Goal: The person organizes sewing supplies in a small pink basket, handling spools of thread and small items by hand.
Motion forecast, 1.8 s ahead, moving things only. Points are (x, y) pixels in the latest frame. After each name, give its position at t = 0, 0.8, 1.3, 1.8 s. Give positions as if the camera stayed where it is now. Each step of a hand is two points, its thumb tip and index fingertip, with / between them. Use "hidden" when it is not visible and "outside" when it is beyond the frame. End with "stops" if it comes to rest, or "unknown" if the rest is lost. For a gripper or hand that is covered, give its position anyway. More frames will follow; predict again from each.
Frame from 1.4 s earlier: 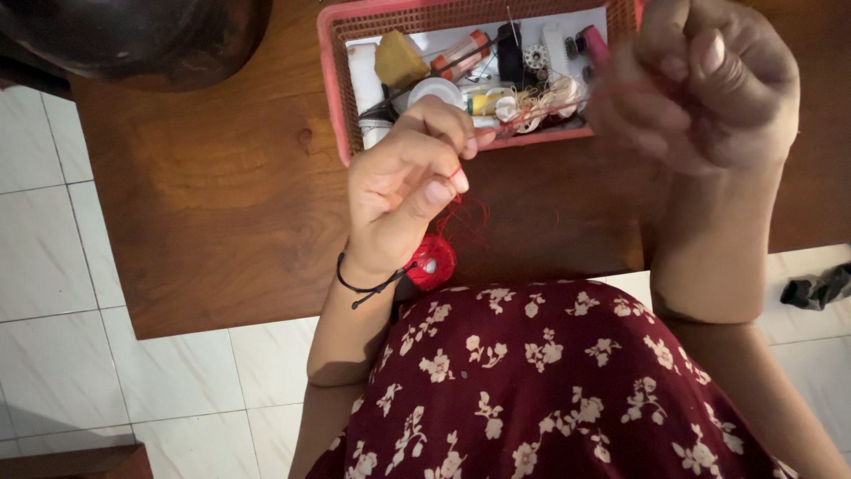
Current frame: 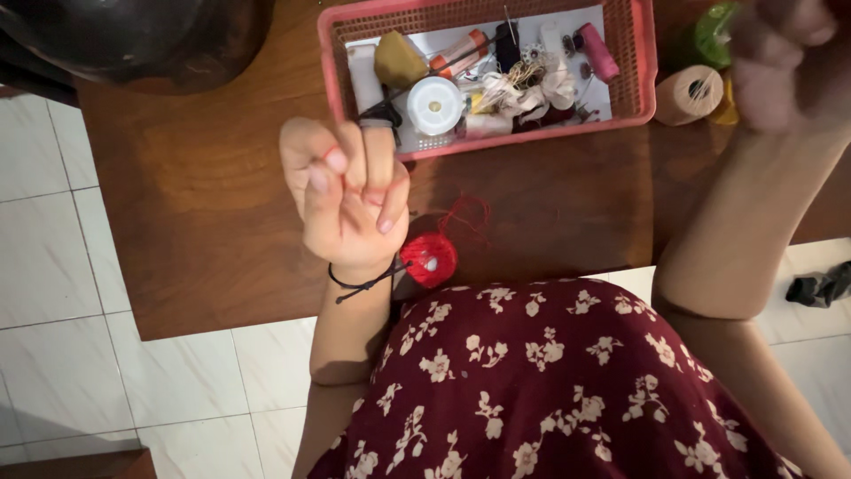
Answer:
red thread strand: hidden (443, 226) (498, 235) hidden
tangled bundle of cream string and ribbon: (527, 90) hidden hidden (551, 53)
left hand: (311, 169)/(332, 165) (299, 392)/(312, 372) (320, 453)/(349, 439) (358, 435)/(382, 433)
right hand: outside (499, 85)/(499, 82) unknown

